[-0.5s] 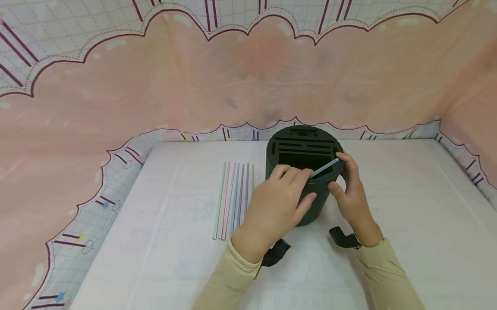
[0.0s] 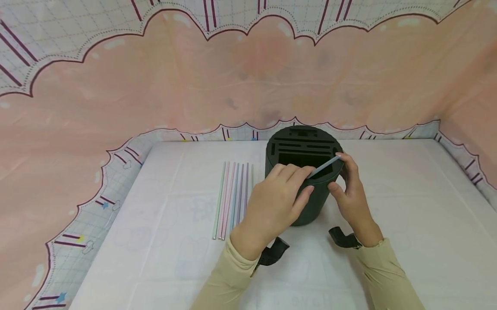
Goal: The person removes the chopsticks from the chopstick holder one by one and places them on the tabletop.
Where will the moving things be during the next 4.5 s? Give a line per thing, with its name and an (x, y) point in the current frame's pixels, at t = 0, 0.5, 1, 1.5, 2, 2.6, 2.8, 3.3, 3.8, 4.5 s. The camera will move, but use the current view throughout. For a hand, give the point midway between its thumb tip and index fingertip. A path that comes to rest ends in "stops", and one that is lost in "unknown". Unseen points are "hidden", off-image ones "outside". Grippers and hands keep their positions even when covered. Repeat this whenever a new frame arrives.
light blue chopstick: (310, 176) (304, 171) (296, 168) (282, 162) (248, 159) (199, 154) (197, 148) (205, 144) (210, 158) (207, 176)
left hand: (307, 179) (302, 170) (297, 170) (283, 164) (253, 158) (208, 152) (203, 147) (202, 142) (205, 145) (203, 166)

